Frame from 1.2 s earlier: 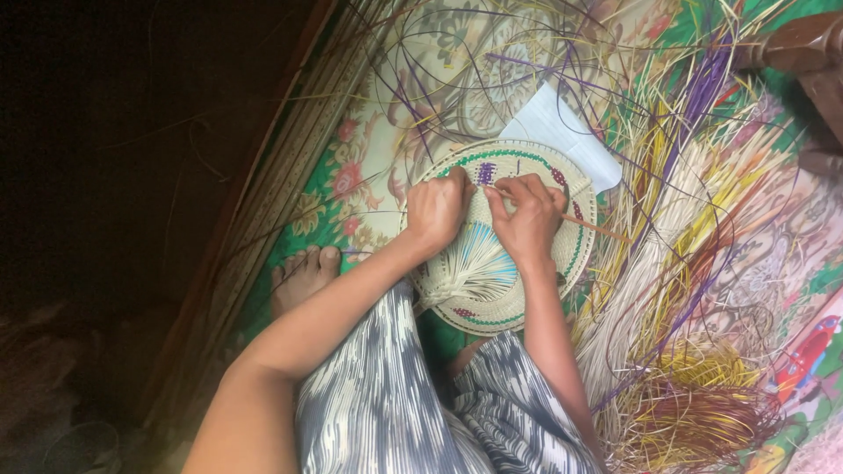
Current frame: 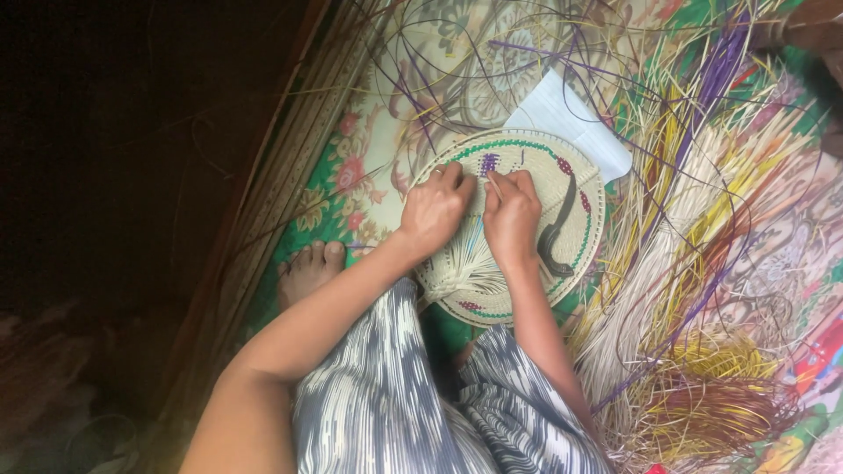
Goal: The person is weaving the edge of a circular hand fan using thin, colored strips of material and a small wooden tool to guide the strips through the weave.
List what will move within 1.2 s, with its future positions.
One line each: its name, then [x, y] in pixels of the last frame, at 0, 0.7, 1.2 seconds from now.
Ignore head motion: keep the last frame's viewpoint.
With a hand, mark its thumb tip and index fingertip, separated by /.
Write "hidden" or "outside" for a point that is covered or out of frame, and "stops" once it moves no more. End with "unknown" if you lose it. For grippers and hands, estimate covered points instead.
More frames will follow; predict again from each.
left hand: [465, 188]/[465, 189] [464, 178]/[463, 181] [463, 198]/[478, 175]

